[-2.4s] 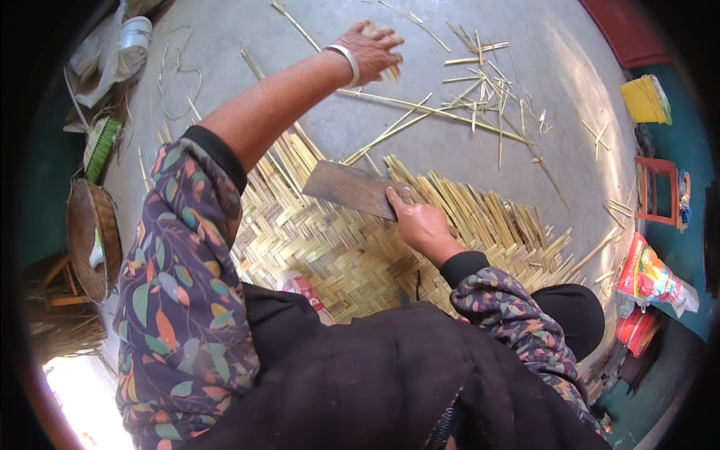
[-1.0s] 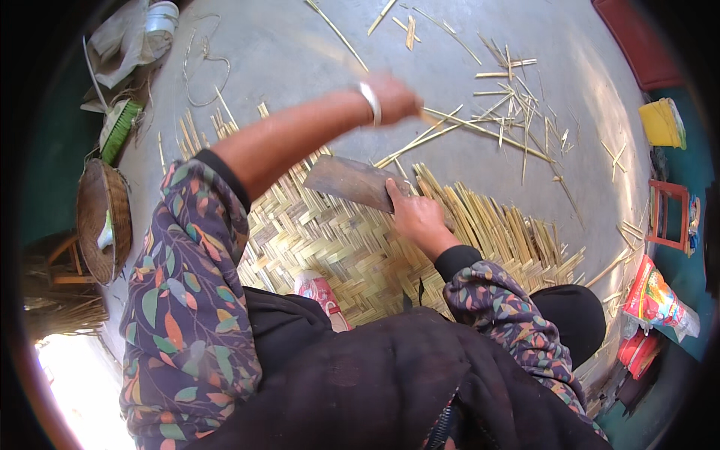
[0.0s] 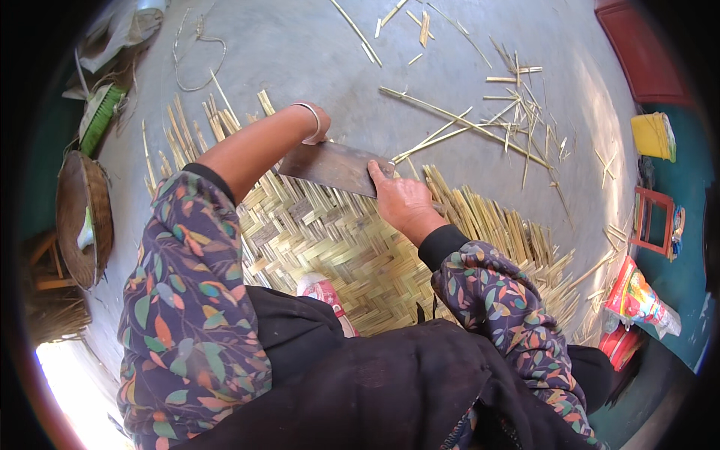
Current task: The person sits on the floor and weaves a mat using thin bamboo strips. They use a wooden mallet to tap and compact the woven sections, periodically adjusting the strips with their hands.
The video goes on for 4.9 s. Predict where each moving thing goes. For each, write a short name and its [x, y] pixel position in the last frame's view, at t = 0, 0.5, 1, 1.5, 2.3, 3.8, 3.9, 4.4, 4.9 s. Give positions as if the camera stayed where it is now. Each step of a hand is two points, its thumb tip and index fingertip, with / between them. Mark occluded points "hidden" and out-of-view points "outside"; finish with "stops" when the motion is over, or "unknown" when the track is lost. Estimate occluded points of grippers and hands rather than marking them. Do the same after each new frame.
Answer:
cleaver with wooden handle: [341, 169] [338, 173] [380, 204] [394, 212] [383, 216] [363, 192] [367, 194] [351, 190] [303, 157]
bunch of long thin bamboo strips: [459, 119] [459, 119] [459, 119] [459, 119] [455, 128] [432, 127] [433, 111] [457, 58] [457, 58]
left hand: [321, 140]/[311, 133] [334, 152]/[321, 151] [412, 143]/[404, 127] [402, 158]/[403, 154] [398, 165]/[395, 157] [399, 141]/[385, 149] [400, 121]/[386, 127] [318, 117]/[307, 113] [296, 124]/[269, 119]
right hand: [388, 191]/[377, 165] [381, 195]/[373, 168] [412, 243]/[404, 220] [411, 245]/[403, 226] [398, 244]/[394, 223] [381, 222]/[380, 213] [379, 220]/[378, 214] [397, 231]/[393, 212] [354, 174]/[349, 160]

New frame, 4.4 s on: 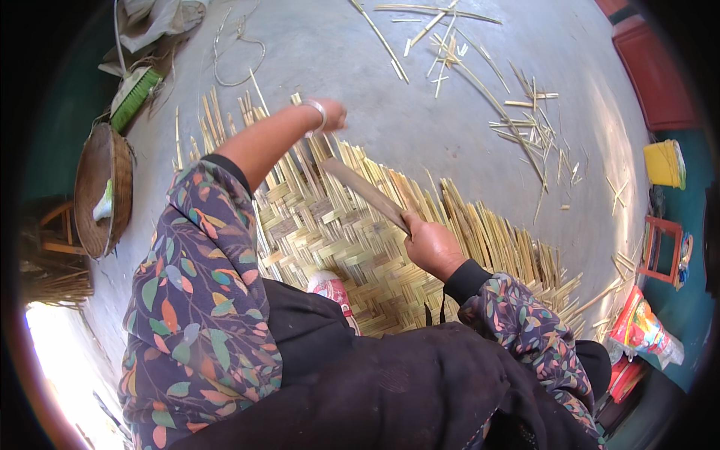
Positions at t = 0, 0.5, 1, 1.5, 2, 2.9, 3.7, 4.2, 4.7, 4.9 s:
cleaver with wooden handle: [371, 195] [330, 159] [331, 166] [339, 189] [301, 167] [299, 152] [306, 184] [314, 155] [314, 154] [321, 176]
thin bamboo sliver: [259, 90] [259, 90] [259, 90] [259, 90] [259, 90] [235, 88] [344, 54] [349, 48] stops
small bamboo chips: hidden hidden hidden hidden hidden hidden hidden hidden [305, 64] [280, 38]
left hand: [346, 125]/[337, 121] [325, 129]/[300, 122] [309, 140]/[303, 137] [300, 112]/[317, 101] [266, 124]/[272, 119] [269, 127]/[268, 129] [328, 108]/[332, 97] [303, 133]/[290, 132] [341, 71]/[343, 81] [279, 93]/[260, 97]
right hand: [412, 237]/[409, 220] [376, 179]/[372, 167] [370, 184]/[370, 165] [388, 207]/[380, 189] [352, 175]/[341, 160] [341, 162]/[334, 145] [353, 196]/[342, 175] [358, 170]/[350, 152] [357, 173]/[351, 153] [372, 191]/[361, 172]

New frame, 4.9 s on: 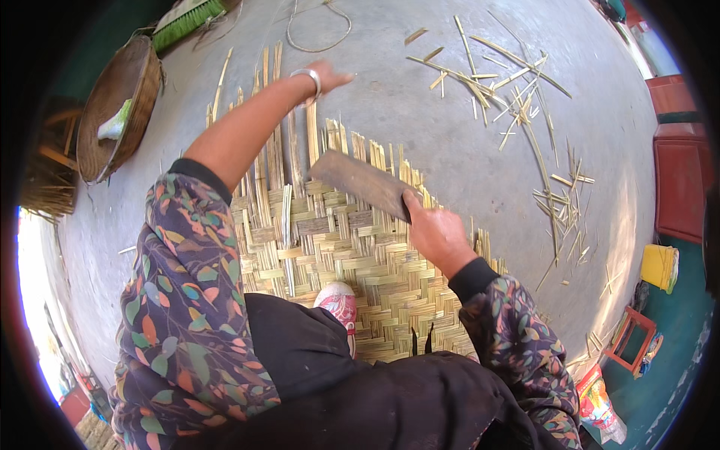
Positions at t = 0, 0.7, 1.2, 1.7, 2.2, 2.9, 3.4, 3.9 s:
cleaver with wooden handle: [371, 186] [341, 194] [349, 210] [342, 227] [346, 250] [351, 217] [352, 195] [353, 189]
wide split bamboo offcut: hidden [311, 79] [426, 12] [408, 42] stops
left hand: [355, 81]/[329, 76] [315, 102]/[319, 115] [389, 45]/[360, 55] [334, 146]/[331, 150] [338, 148]/[337, 150] [339, 149]/[334, 149] [332, 139]/[325, 145] [338, 161]/[328, 156]
right hand: [418, 220]/[412, 197] [385, 216]/[377, 192] [396, 233]/[388, 210] [395, 254]/[382, 226] [402, 272]/[388, 250] [406, 246]/[393, 219] [407, 220]/[392, 195] [397, 212]/[389, 188]

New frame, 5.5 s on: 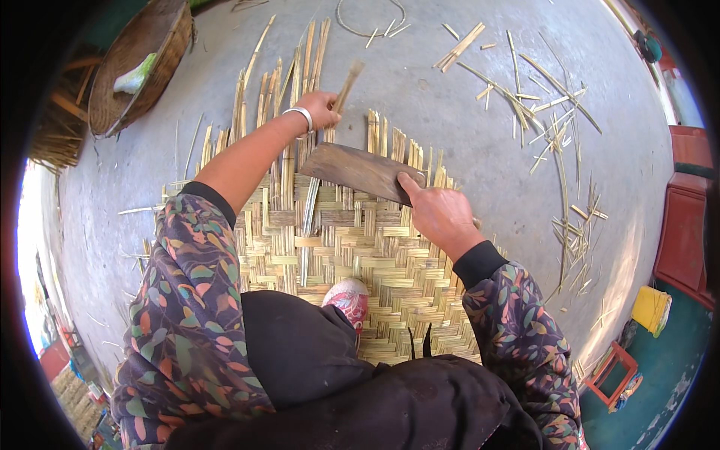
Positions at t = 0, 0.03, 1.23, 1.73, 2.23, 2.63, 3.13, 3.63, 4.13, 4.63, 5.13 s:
cleaver with wooden handle: [367, 173] [365, 172] [357, 152] [370, 185] [342, 216] [345, 222] [346, 224] [351, 228] [350, 228] [354, 233] [348, 232]
short brownish bamboo offcut: [347, 88] [341, 87] [335, 88] [398, 22] stops
long bamboo strip: hidden hidden hidden hidden [280, 128] [277, 148] [275, 120] [268, 114] [257, 112] [260, 115] [260, 125]
left hand: [339, 114]/[335, 110] [341, 111]/[337, 108] [349, 94]/[333, 104] [295, 79]/[276, 88] [285, 141]/[284, 135] [281, 159]/[272, 162] [281, 126]/[273, 129] [279, 115]/[266, 117] [260, 100]/[263, 101] [264, 101]/[271, 94] [256, 115]/[257, 109]
right hand: [422, 203]/[407, 177] [421, 202]/[405, 175] [400, 182]/[397, 163] [428, 220]/[417, 194] [406, 244]/[388, 222] [406, 249]/[389, 224] [405, 250]/[387, 225] [406, 254]/[388, 223] [406, 254]/[389, 222] [403, 254]/[387, 223] [262, 121]/[269, 111]

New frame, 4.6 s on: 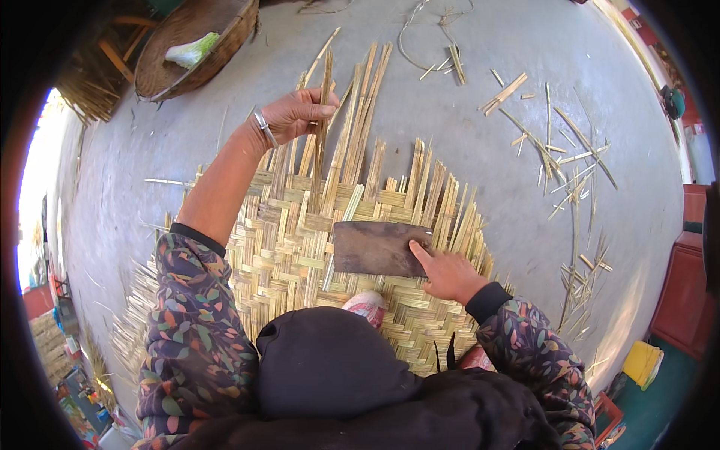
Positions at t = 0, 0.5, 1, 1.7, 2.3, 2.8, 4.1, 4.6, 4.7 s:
cleaver with wooden handle: [385, 250] [382, 247] [382, 247] [382, 247] [382, 247] [385, 250] [361, 277] [351, 308] [350, 309]
left hand: [330, 110]/[336, 104] [320, 120]/[321, 115] [325, 125]/[327, 116] [319, 106]/[322, 104] [343, 113]/[342, 107] [346, 92]/[329, 82] [300, 324]/[279, 315] [288, 309]/[281, 310] [286, 303]/[283, 302]
right hand: [426, 276]/[415, 246] [328, 128]/[333, 120] [333, 130]/[344, 129] [332, 106]/[339, 105] [357, 101]/[365, 104] [433, 278]/[430, 262] [397, 301]/[403, 300] [379, 327]/[383, 329] [378, 327]/[382, 329]

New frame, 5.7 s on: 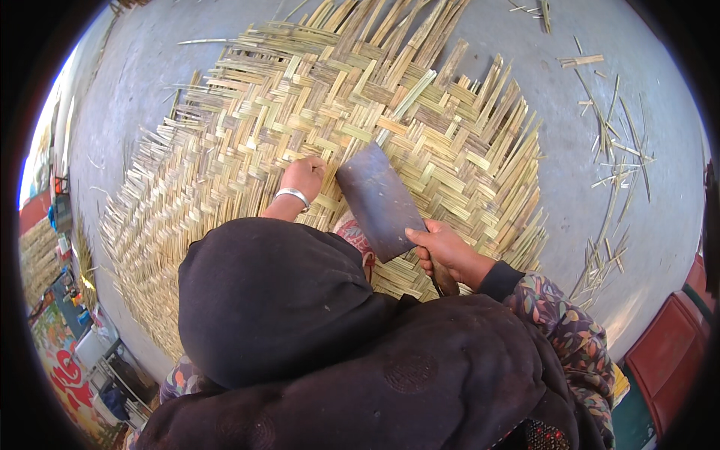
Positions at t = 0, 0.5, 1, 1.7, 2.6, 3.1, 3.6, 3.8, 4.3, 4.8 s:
cleaver with wooden handle: [382, 205] [380, 204] [403, 204] [417, 196] [386, 142] [323, 128] [328, 127] [355, 131] [404, 133] [406, 133]
left hand: [321, 168]/[321, 167] [322, 166]/[319, 168] [339, 159]/[321, 171] [327, 177]/[312, 191] [333, 166]/[329, 179] [336, 167]/[335, 179] [324, 151]/[332, 161] [331, 147]/[337, 155] [340, 146]/[341, 157] [334, 160]/[331, 172]
right hand: [407, 231]/[410, 238] [409, 226]/[414, 234] [433, 224]/[440, 228] [450, 216]/[456, 222] [422, 179]/[436, 185] [354, 161]/[367, 161] [356, 162]/[369, 162] [386, 169]/[395, 171] [432, 173]/[440, 175] [432, 172]/[440, 173]

